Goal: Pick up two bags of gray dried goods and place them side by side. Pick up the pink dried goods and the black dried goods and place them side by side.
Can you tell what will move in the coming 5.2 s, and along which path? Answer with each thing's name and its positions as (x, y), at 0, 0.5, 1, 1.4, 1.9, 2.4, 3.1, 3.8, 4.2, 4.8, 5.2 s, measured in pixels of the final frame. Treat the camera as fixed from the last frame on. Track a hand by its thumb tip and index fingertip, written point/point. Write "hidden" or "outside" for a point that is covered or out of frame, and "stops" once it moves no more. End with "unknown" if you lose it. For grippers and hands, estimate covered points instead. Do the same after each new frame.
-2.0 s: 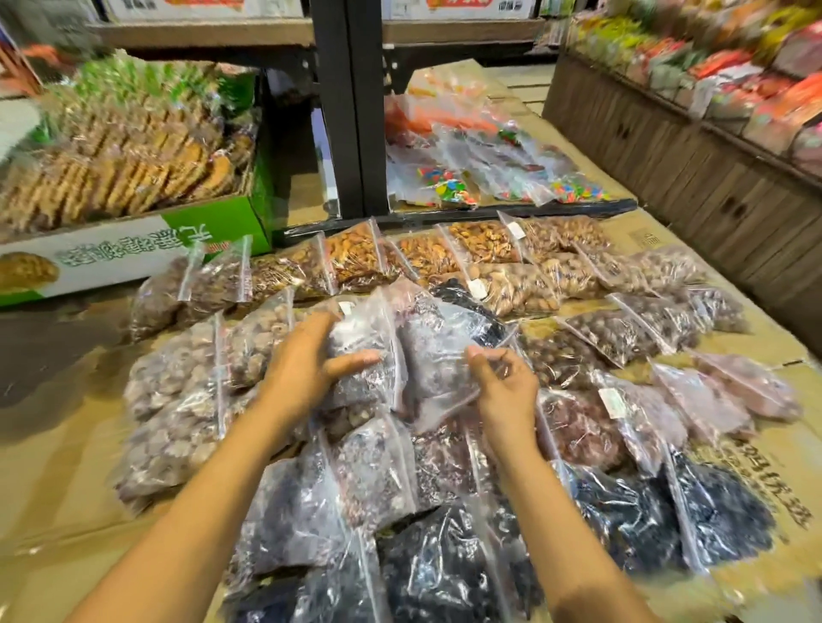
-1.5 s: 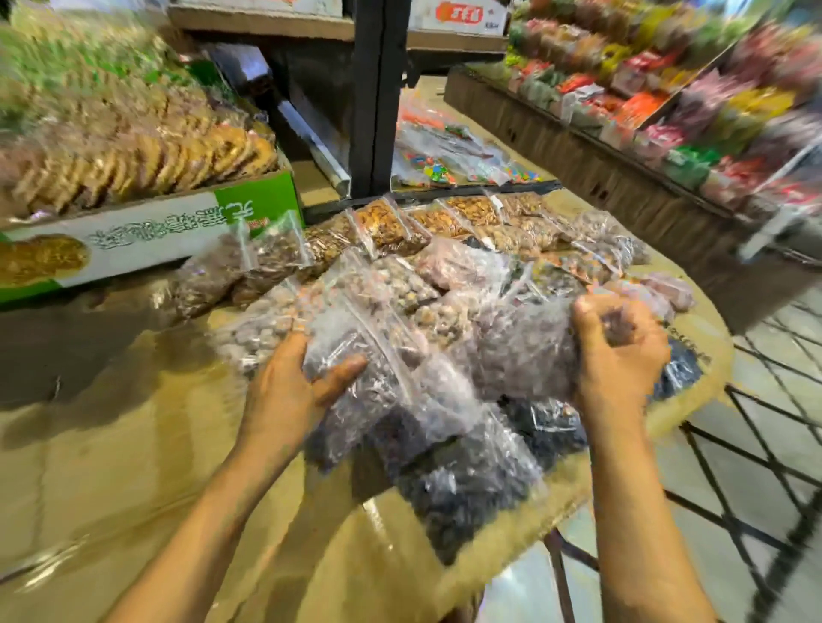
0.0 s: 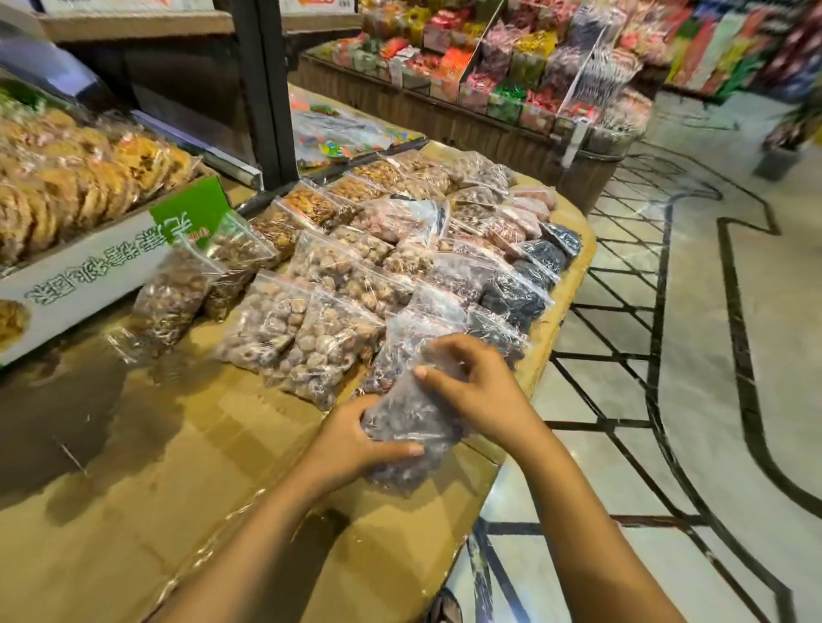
bag of gray dried goods: (411, 430) (382, 402) (368, 409) stops
bag of pink dried goods: (392, 218) (392, 218) (392, 218) (392, 218) (392, 218) (407, 223) (386, 198) (450, 258) (520, 370) (473, 564) (519, 493)
bag of black dried goods: (428, 213) (428, 213) (428, 213) (428, 213) (428, 213) (411, 217) (416, 212) (543, 233) (560, 319) (405, 416) (379, 411)
left hand: (424, 456)/(410, 412) (420, 410)/(354, 374) (456, 361)/(389, 351) (491, 312)/(430, 285) (448, 216)/(407, 191) (425, 206)/(381, 202) (379, 179)/(375, 193) (468, 245)/(459, 243) (523, 361)/(554, 347) (463, 563)/(469, 542) (492, 476)/(498, 466)
right hand: (413, 369)/(418, 356) (479, 389)/(493, 371) (505, 383)/(505, 337) (519, 309)/(508, 289) (490, 217)/(486, 206) (442, 206)/(447, 218) (458, 169)/(453, 172) (608, 178)/(599, 185) (644, 240)/(632, 241) (500, 331)/(500, 343) (489, 328)/(480, 320)

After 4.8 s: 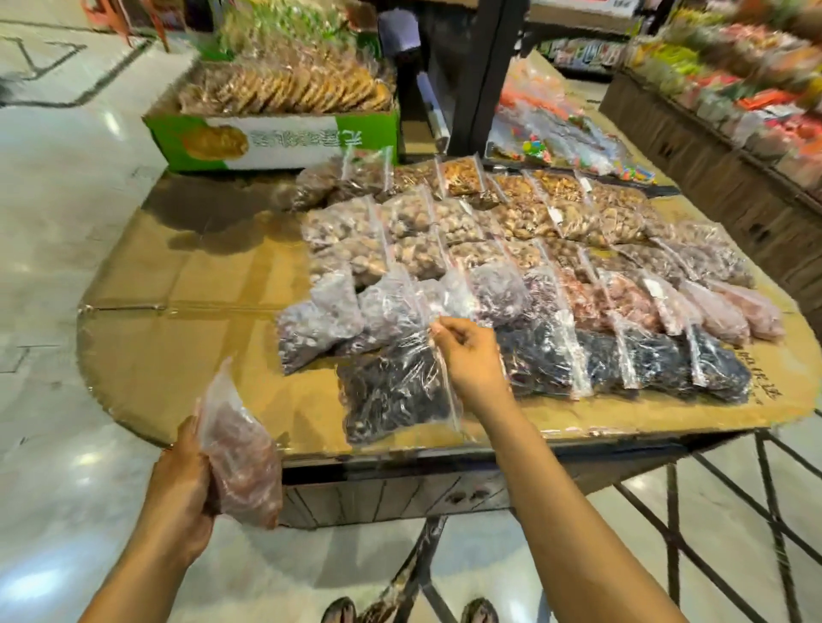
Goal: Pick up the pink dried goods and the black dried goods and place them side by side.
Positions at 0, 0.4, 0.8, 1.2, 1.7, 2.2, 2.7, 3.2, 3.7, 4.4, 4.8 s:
bag of pink dried goods: (239, 452) (311, 450) (566, 424) outside outside outside (754, 313) (772, 325) (757, 324) (758, 317) (748, 323)
bag of black dried goods: (396, 389) (389, 372) (395, 378) stops
bag of pink dried goods: (750, 310) (750, 310) (750, 310) (750, 310) (750, 310) (749, 308) (769, 306) (803, 307) (791, 299) (770, 302) (759, 308)
left hand: (216, 424)/(240, 425) (284, 395)/(312, 410) (568, 374)/(593, 382) outside/(816, 393) (793, 303)/(784, 303) (740, 297)/(733, 297) (758, 293)/(757, 295) (806, 277)/(783, 280) (790, 282)/(800, 290) (800, 331)/(757, 276) (784, 332)/(747, 282)
right hand: (432, 326)/(426, 337) (439, 325)/(447, 319) (575, 485)/(576, 391) outside/(809, 421) outside outside (806, 331)/(767, 299) (820, 338)/(808, 312) (815, 343)/(788, 300) (811, 332)/(775, 285) (790, 344)/(779, 302)

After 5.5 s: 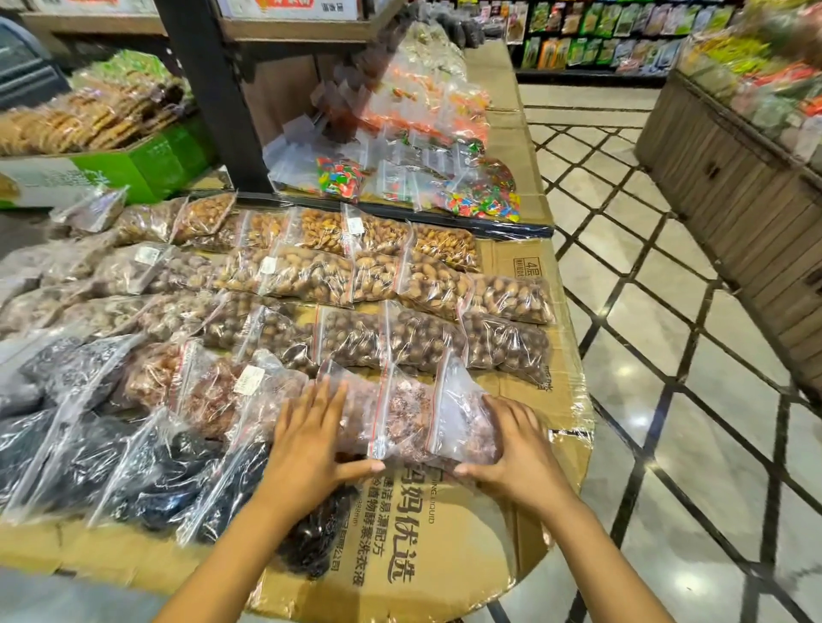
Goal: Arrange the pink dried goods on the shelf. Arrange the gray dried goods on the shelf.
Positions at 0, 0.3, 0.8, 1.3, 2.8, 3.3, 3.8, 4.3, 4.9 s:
bag of pink dried goods: (465, 417) (499, 431) (499, 431) (499, 431) (484, 424) (483, 423) (463, 421) stops
bag of pink dried goods: (353, 409) (353, 409) (353, 409) (353, 409) (340, 406) (344, 418) (336, 405) (347, 407) (347, 407)
left hand: (385, 463)/(339, 375) (297, 436)/(251, 372) (207, 374)/(191, 334) (211, 351)/(216, 318) (325, 356)/(330, 325) (383, 382)/(379, 392) (337, 377)/(321, 357) (181, 378)/(176, 329) (33, 372)/(70, 307)
right hand: (450, 469)/(485, 390) (374, 443)/(406, 364) (230, 381)/(277, 344) (272, 344)/(267, 349) (439, 417)/(445, 404) (447, 424)/(450, 404) (406, 424)/(419, 406) (211, 428)/(249, 382) (79, 367)/(99, 380)

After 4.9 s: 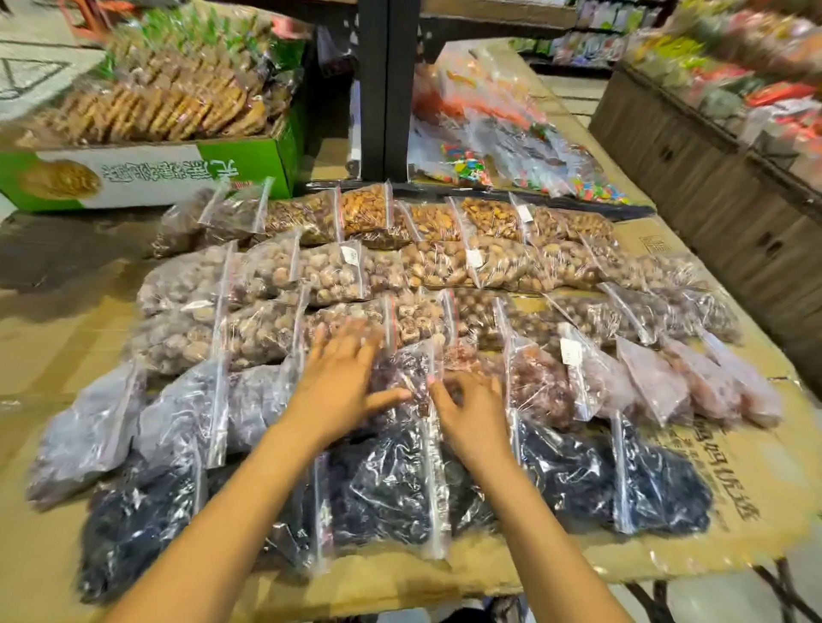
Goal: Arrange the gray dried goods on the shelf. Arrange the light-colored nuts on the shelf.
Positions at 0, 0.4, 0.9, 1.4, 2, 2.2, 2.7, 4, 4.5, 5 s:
bag of gray dried goods: (180, 417) (180, 417) (180, 417) (217, 416) (249, 401) (250, 403) (248, 396) stops
bag of gray dried goods: (87, 434) (87, 434) (87, 434) (87, 434) (87, 434) (87, 434) (161, 422) (201, 396) (190, 412) (190, 412)
bag of black dried goods: (139, 529) (139, 529) (139, 529) (139, 529) (139, 529) (139, 529) (139, 529) (174, 514) (190, 513) (216, 510)
bag of gray dried goods: (259, 405) (259, 405) (259, 405) (287, 410) (307, 390) (306, 388) (321, 378) stops
bag of light-colored nuts: (173, 340) (173, 340) (173, 340) (173, 340) (173, 340) (173, 340) (173, 340) (173, 340) (173, 340) (186, 328)
left hand: (413, 390)/(382, 317) (341, 366)/(340, 358) (390, 357)/(368, 310) (211, 377)/(198, 369) (230, 343)/(217, 383) (239, 350)/(233, 387) (112, 430)/(111, 404) (133, 457)/(154, 364) (58, 397)/(112, 332) (174, 358)/(163, 309)
right hand: (427, 380)/(431, 391) (430, 358)/(427, 366) (440, 377)/(438, 378) (279, 372)/(305, 379) (303, 355)/(315, 369) (300, 350)/(313, 367) (199, 457)/(245, 470) (161, 452)/(142, 485) (188, 441)/(184, 464) (243, 297)/(275, 288)

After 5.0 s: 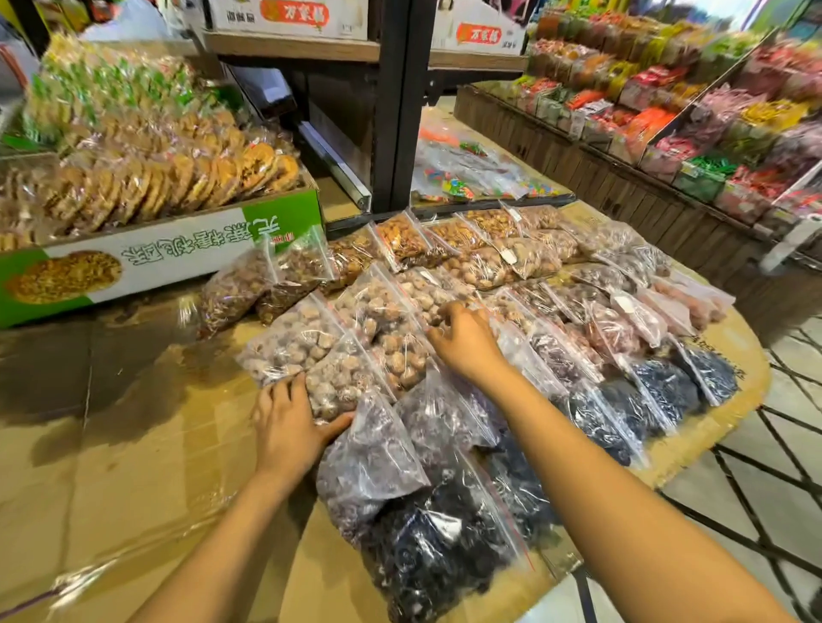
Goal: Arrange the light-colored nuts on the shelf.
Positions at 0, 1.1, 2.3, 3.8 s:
bag of light-colored nuts: (344, 379) (347, 375) (339, 400) hidden
bag of light-colored nuts: (290, 340) (290, 340) (321, 329) hidden
left hand: (352, 410)/(299, 372) (347, 398)/(323, 355) (324, 319)/(286, 300) (691, 415)/(662, 355)
right hand: (427, 327)/(440, 314) (423, 335)/(424, 340) (432, 317)/(440, 297) (710, 364)/(699, 348)

